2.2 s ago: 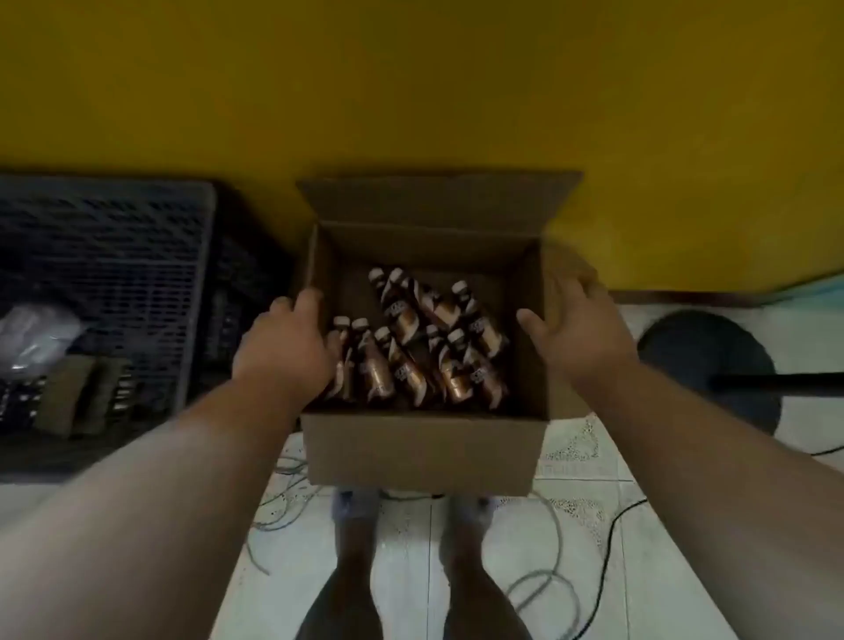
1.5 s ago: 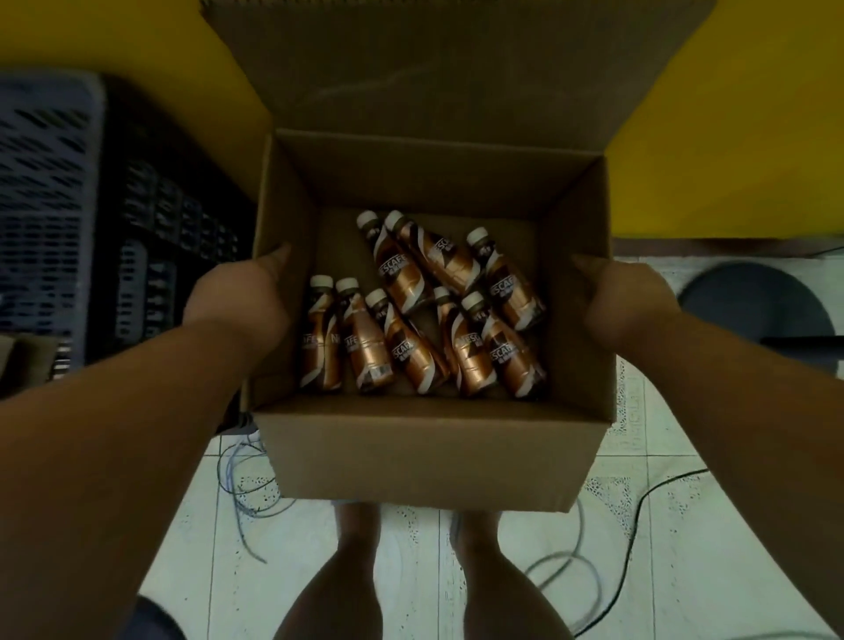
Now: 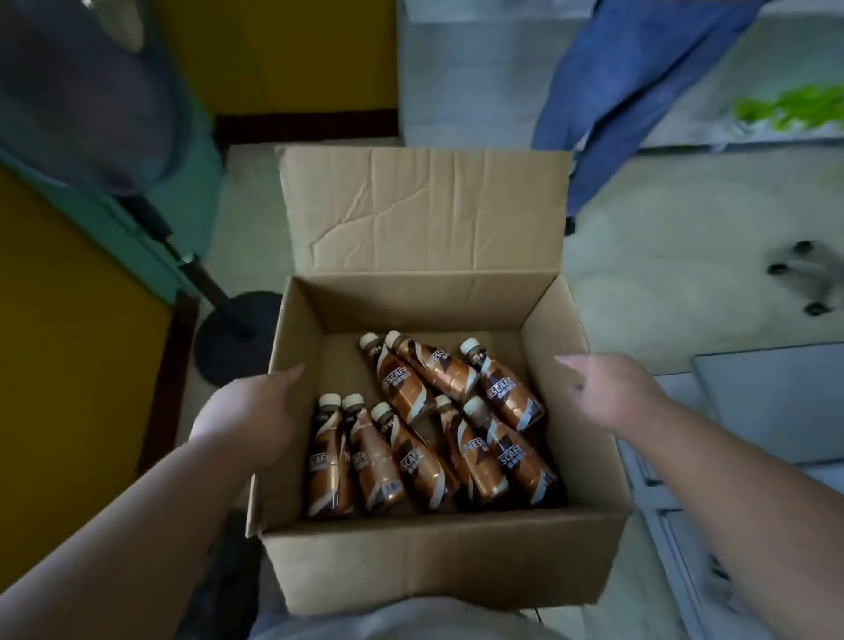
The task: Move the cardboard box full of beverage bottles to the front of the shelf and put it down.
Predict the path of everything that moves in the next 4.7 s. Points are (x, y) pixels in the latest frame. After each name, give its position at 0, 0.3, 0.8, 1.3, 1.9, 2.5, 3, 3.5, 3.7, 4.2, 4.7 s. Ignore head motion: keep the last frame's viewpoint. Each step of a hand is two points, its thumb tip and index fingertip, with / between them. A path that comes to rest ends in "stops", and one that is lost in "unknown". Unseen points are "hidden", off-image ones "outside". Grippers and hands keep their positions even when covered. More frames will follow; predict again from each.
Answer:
open cardboard box: (433, 402) (502, 320) (610, 222) (719, 174) (832, 123) outside outside outside outside (801, 298) (775, 319)
left hand: (272, 412)/(298, 352) (380, 281)/(402, 247) (523, 160)/(549, 147) (649, 119)/(669, 113) (780, 72)/(803, 69) outside outside outside outside outside (815, 310)/(822, 329)
right hand: (572, 386)/(555, 352) (635, 337)/(620, 314) (719, 267)/(724, 251) (815, 217)/(814, 216) outside outside outside outside outside (763, 301)/(766, 315) (738, 321)/(739, 331)

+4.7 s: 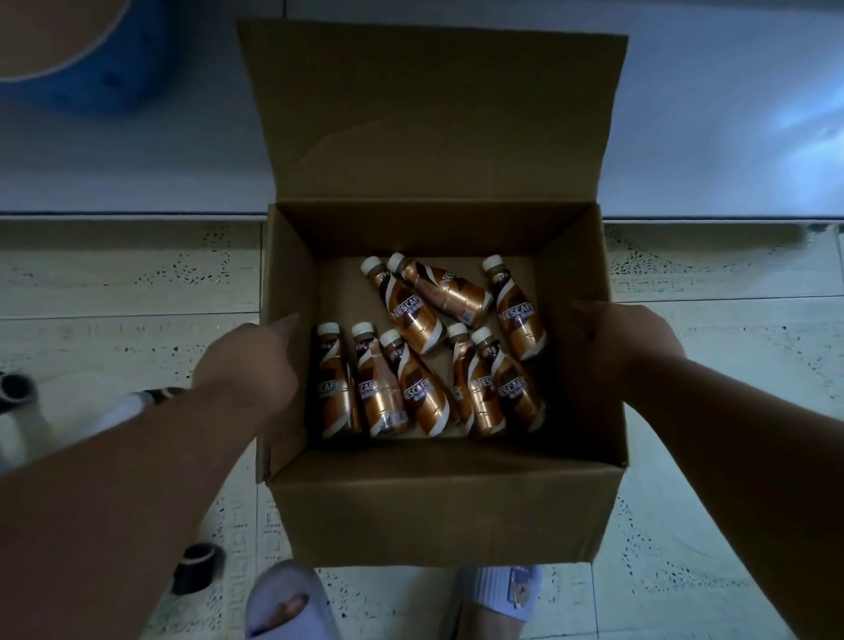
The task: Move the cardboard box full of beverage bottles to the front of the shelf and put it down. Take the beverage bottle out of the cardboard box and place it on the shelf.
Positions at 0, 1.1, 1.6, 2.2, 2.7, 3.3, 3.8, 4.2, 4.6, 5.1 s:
open cardboard box: (442, 337) (429, 380) stops
brown Nescafe bottle: (406, 307) (406, 307) (416, 318) (400, 173) hidden hidden hidden hidden outside hidden
brown Nescafe bottle: (446, 290) (446, 290) (433, 286) (613, 172) hidden hidden hidden hidden hidden hidden
left hand: (278, 361)/(290, 299) (408, 300)/(408, 294) (418, 294)/(405, 300) outside/(414, 101) unknown
right hand: (592, 332)/(574, 307) (479, 303)/(488, 272) (439, 293)/(455, 256) (545, 164)/(653, 128) unknown

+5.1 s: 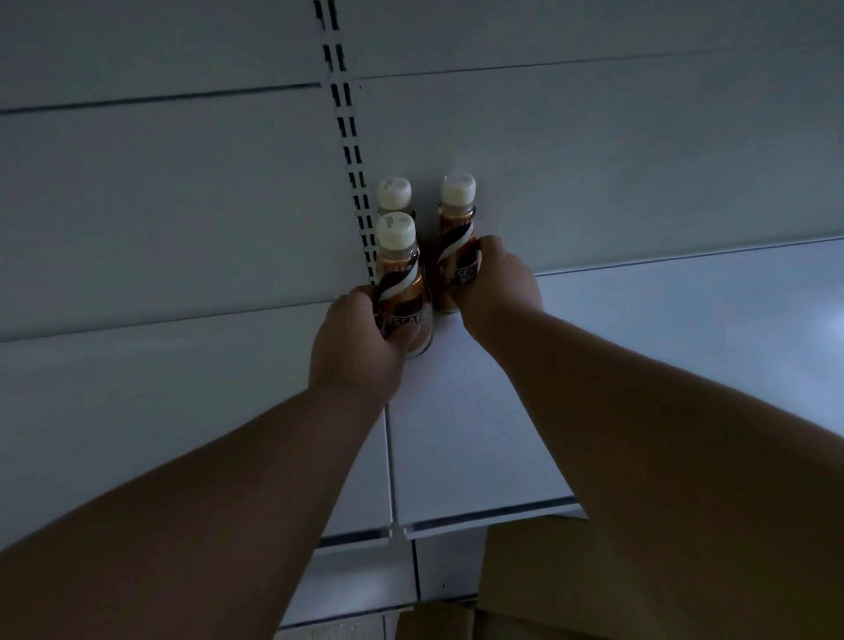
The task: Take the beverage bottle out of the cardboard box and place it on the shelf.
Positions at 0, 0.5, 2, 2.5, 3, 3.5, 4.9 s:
brown Nescafe bottle: (402, 290) (472, 335) stops
brown Nescafe bottle: (456, 248) (481, 287) stops
brown Nescafe bottle: outside outside outside outside outside outside (516, 302)
brown Nescafe bottle: outside outside outside outside outside (625, 591) (561, 287)
left hand: (418, 317)/(390, 298) (463, 472)/(426, 430) outside outside outside (542, 527)/(515, 535) (486, 268)/(485, 199)
right hand: (451, 288)/(471, 260) (529, 434)/(550, 359) outside outside outside (629, 524)/(591, 517) (549, 281)/(564, 258)

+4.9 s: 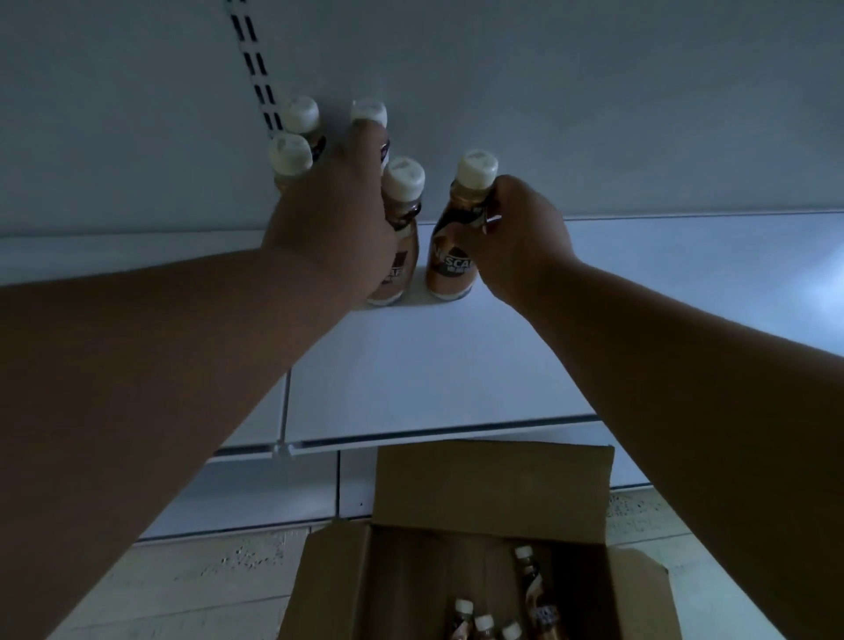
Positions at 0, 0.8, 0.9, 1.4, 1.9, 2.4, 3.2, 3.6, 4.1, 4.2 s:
brown Nescafe bottle: (396, 238) (385, 227) (385, 228) (387, 227) (381, 220) stops
brown Nescafe bottle: (459, 231) (445, 192) (436, 188) (425, 183) (436, 185) stops
brown Nescafe bottle: (462, 623) (462, 623) (462, 623) (462, 623) (462, 623) (462, 623) outside (450, 611) (444, 504) (456, 466)
brown Nescafe bottle: (485, 629) (485, 629) (485, 629) (485, 629) (485, 629) (485, 629) (490, 636) (500, 550) (530, 449) (537, 414)
left hand: (379, 202)/(382, 128) (404, 166)/(392, 128) (405, 165)/(393, 129) (384, 187)/(378, 132) (417, 429)/(423, 386) outside outside (448, 619)/(465, 609) (458, 516)/(460, 476) (498, 504)/(465, 438)
right hand: (451, 224)/(472, 203) (436, 185)/(458, 157) (425, 179)/(445, 153) (436, 180)/(457, 153) (483, 385)/(499, 328) outside/(492, 638) outside outside/(527, 589) (598, 531)/(549, 478) (593, 494)/(557, 416)

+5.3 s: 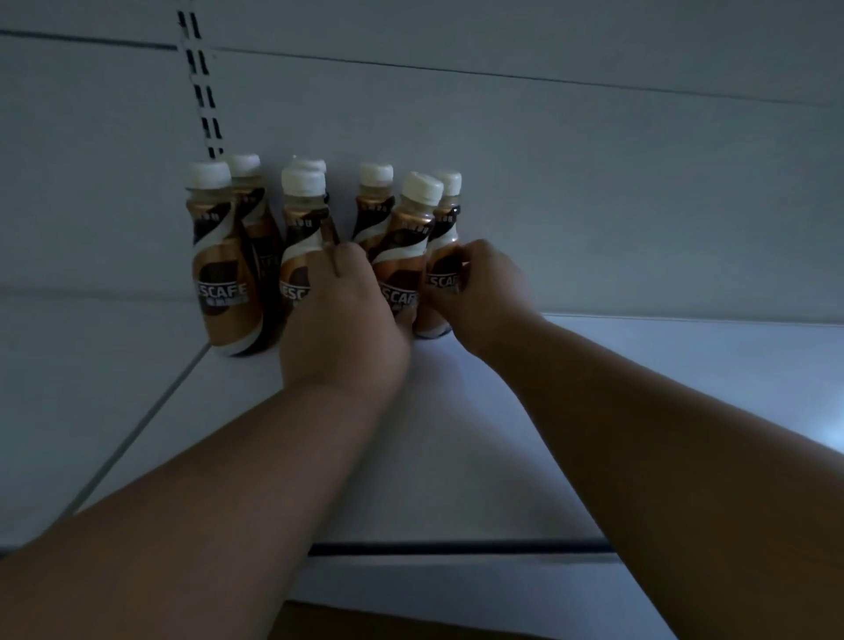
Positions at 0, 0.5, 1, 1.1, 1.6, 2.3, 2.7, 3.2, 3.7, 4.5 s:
brown Nescafe bottle: outside outside outside outside outside outside outside outside outside (512, 321)
brown Nescafe bottle: (404, 257) (380, 263) stops
brown Nescafe bottle: (439, 257) (433, 254) (433, 230) stops
brown Nescafe bottle: outside outside outside outside outside outside outside outside outside (449, 341)
left hand: (414, 299)/(357, 259) (402, 298)/(347, 278) outside outside outside outside outside outside (418, 465)/(426, 454) (457, 305)/(448, 293)
right hand: (419, 286)/(445, 262) (430, 278)/(460, 258) outside/(491, 594) outside outside outside outside outside (574, 569)/(532, 589) (490, 297)/(501, 276)

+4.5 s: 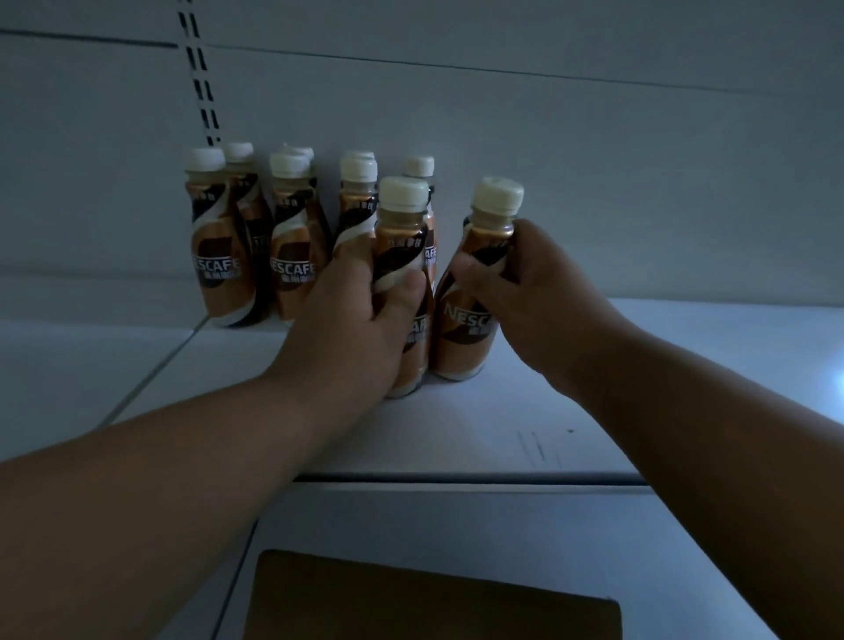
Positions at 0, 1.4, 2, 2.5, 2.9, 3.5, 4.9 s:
brown Nescafe bottle: (220, 244) (220, 244) (220, 244) (219, 234) (230, 241) (240, 240) (233, 239)
brown Nescafe bottle: (472, 288) (464, 238) stops
brown Nescafe bottle: (356, 231) (356, 231) (353, 243) (327, 233) stops
brown Nescafe bottle: (401, 290) (423, 248) (418, 247) stops
left hand: (418, 269)/(414, 261) (441, 281)/(391, 222) (363, 310)/(357, 315) (242, 288)/(234, 289) (261, 280)/(215, 252) (273, 293)/(243, 256) (251, 287)/(194, 259)
right hand: (449, 263)/(463, 248) (446, 266)/(481, 247) (389, 299)/(402, 292) (315, 273)/(315, 272) (288, 282)/(277, 250) (291, 274)/(288, 235) (285, 327)/(274, 291)

